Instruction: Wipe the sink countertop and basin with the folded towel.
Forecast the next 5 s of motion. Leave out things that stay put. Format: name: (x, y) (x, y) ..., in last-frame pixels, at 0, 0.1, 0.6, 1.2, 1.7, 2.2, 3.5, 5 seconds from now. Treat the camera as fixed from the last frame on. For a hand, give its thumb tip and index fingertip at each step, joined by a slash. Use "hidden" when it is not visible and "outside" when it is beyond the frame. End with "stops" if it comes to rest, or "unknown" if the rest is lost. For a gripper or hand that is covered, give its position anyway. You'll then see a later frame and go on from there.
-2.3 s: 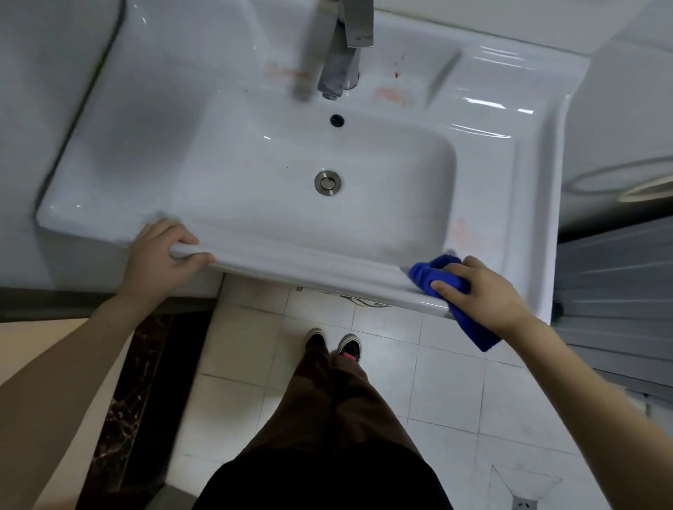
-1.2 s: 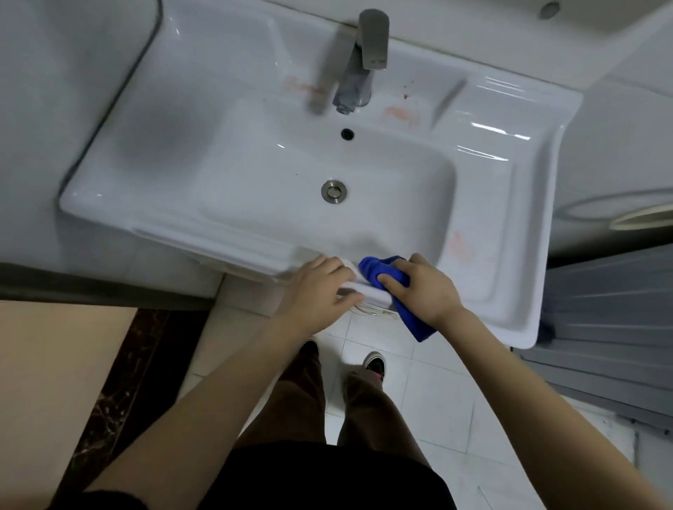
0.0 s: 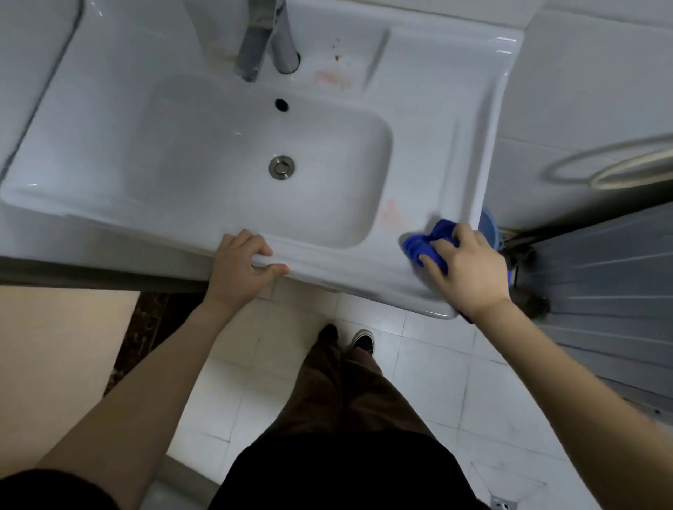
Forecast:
blue folded towel: (433, 248) (432, 281) (317, 249) (296, 244) (308, 257) (338, 266) (303, 267) (137, 224)
left hand: (287, 268)/(266, 262) (288, 268)/(267, 262) (286, 267)/(267, 261) (250, 260)/(255, 253) (240, 259)/(249, 249) (241, 259)/(250, 249) (235, 258)/(243, 248) (59, 217)/(63, 194)
right hand: (426, 256)/(441, 256) (426, 287)/(437, 285) (306, 259)/(321, 254) (277, 255)/(299, 246) (287, 259)/(313, 252) (316, 266)/(345, 262) (292, 273)/(312, 261) (127, 236)/(135, 222)

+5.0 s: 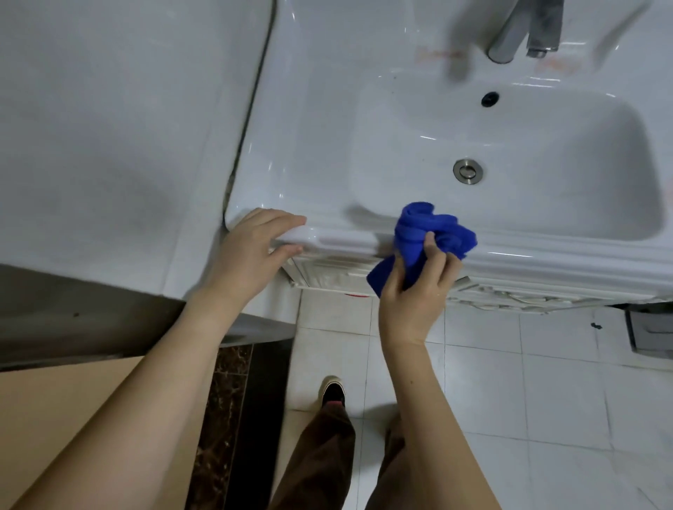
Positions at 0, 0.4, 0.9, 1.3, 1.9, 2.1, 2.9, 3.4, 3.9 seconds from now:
blue folded towel: (423, 238) (359, 232) (375, 230) (461, 243) (483, 247) (524, 254) (609, 262) outside (556, 248)
left hand: (297, 245)/(300, 216) (297, 245)/(300, 216) (300, 246)/(303, 218) (298, 246)/(302, 220) (428, 258)/(420, 243) (430, 249)/(421, 241) (433, 248)/(421, 242) (415, 258)/(418, 246) (430, 250)/(417, 245)
right hand: (398, 257)/(423, 235) (348, 255)/(365, 226) (362, 256)/(376, 225) (446, 262)/(466, 237) (479, 260)/(491, 233) (523, 262)/(535, 238) (607, 270)/(615, 247) outside (546, 275)/(557, 250)

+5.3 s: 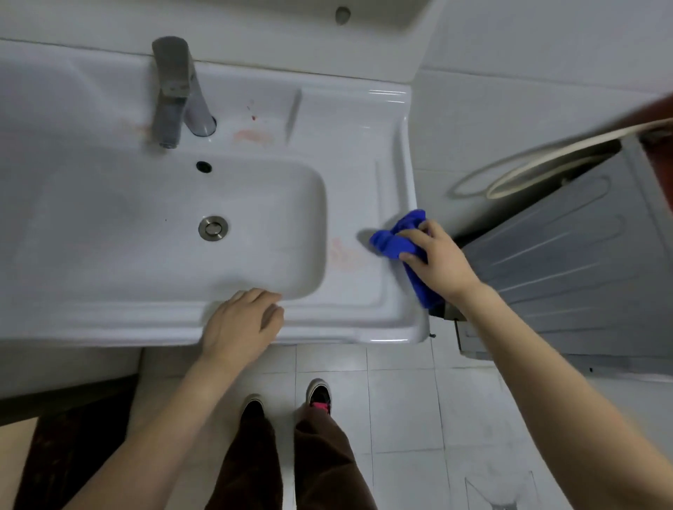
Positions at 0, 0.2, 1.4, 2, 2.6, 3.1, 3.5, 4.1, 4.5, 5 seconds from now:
blue folded towel: (404, 248) (400, 200) (322, 219) (360, 183) (414, 317) (357, 260) (346, 162) (359, 123) (338, 116) (280, 87)
left hand: (276, 310)/(278, 302) (278, 309)/(279, 303) (262, 305)/(259, 302) (262, 308)/(259, 303) (258, 308)/(259, 303) (256, 308)/(258, 303) (260, 310)/(258, 304) (262, 315)/(262, 303) stops
right hand: (404, 254)/(401, 236) (398, 202)/(399, 189) (321, 229)/(315, 210) (361, 187)/(362, 172) (411, 317)/(415, 319) (358, 268)/(357, 245) (346, 162)/(345, 145) (359, 129)/(362, 120) (345, 123)/(342, 104) (280, 96)/(279, 72)

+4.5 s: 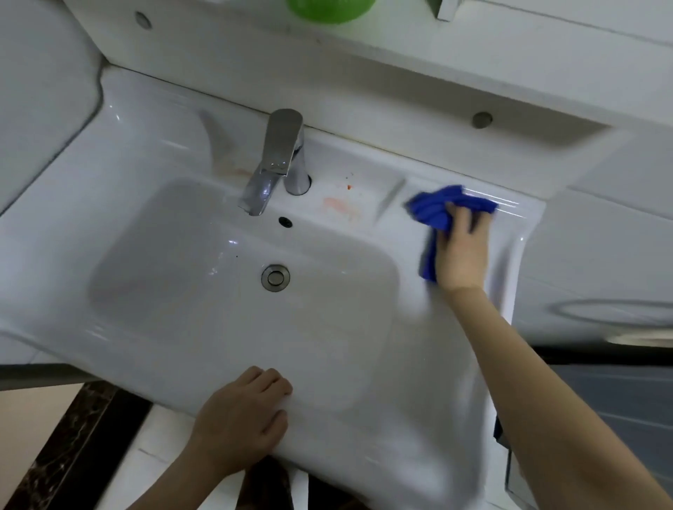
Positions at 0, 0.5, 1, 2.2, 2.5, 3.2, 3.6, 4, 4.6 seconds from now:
blue folded towel: (442, 215) (387, 172) (421, 191) (370, 310) (370, 263) (329, 210) (353, 198) (361, 206) (336, 201)
left hand: (282, 420)/(287, 403) (282, 424)/(288, 407) (283, 421)/(288, 404) (280, 419)/(280, 407) (263, 348)/(277, 327) (159, 205)/(160, 177) stops
right hand: (447, 225)/(450, 202) (383, 181)/(391, 155) (413, 199)/(428, 175) (372, 299)/(372, 287) (376, 247)/(374, 242) (323, 203)/(330, 194) (348, 200)/(360, 191) (364, 211)/(375, 201) (330, 203)/(339, 190)

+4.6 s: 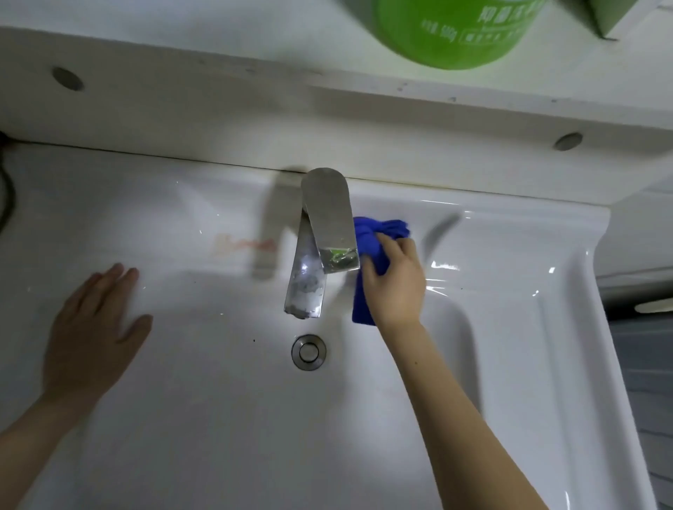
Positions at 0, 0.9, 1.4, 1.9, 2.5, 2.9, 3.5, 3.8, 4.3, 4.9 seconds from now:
blue folded towel: (373, 252) (360, 281) (248, 374) (253, 243) (202, 253) (235, 241) (238, 262) (194, 240) (234, 242) (256, 244)
left hand: (146, 314)/(134, 273) (143, 316)/(131, 274) (140, 320)/(133, 277) (119, 314)/(124, 276) stops
right hand: (367, 256)/(371, 238) (354, 271)/(359, 254) (249, 349)/(252, 341) (244, 238)/(263, 233) (198, 251)/(211, 235) (232, 232)/(251, 232) (237, 259)/(251, 244) (195, 226)/(207, 235) (235, 238)/(252, 221) (254, 246)/(272, 231)

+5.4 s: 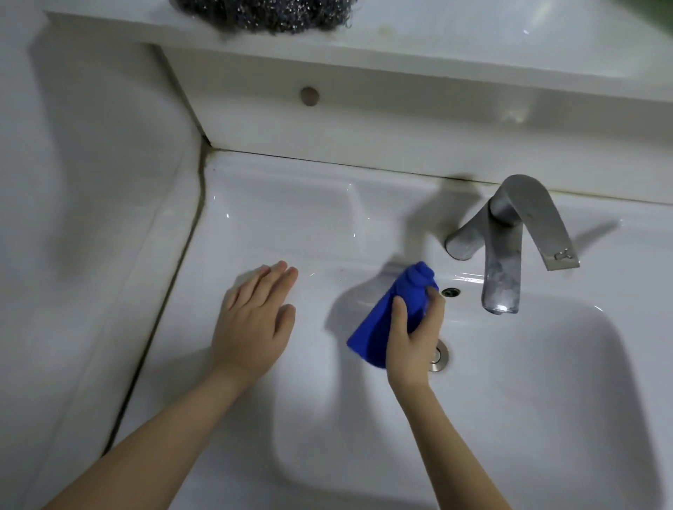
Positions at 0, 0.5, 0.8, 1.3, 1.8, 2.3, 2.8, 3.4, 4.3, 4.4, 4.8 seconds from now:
blue folded towel: (393, 313) (323, 385) (344, 396) (368, 328) (481, 435) (446, 440) (524, 397) (321, 413) (386, 420) (402, 446) (591, 486)
left hand: (284, 306)/(288, 272) (280, 303)/(289, 271) (280, 304)/(289, 270) (279, 305)/(289, 270) (282, 304)/(291, 272) (283, 304)/(290, 272) (281, 303)/(290, 270) (279, 305)/(289, 271) (284, 307)/(291, 273) (282, 307)/(290, 273) (376, 296)/(387, 280)
right hand: (399, 301)/(417, 284) (316, 382)/(314, 364) (345, 408)/(337, 385) (368, 321)/(380, 317) (485, 439)/(465, 416) (448, 446)/(429, 423) (522, 412)/(514, 377) (319, 409)/(325, 387) (388, 423)/(376, 404) (408, 447)/(394, 436) (573, 467)/(556, 443)

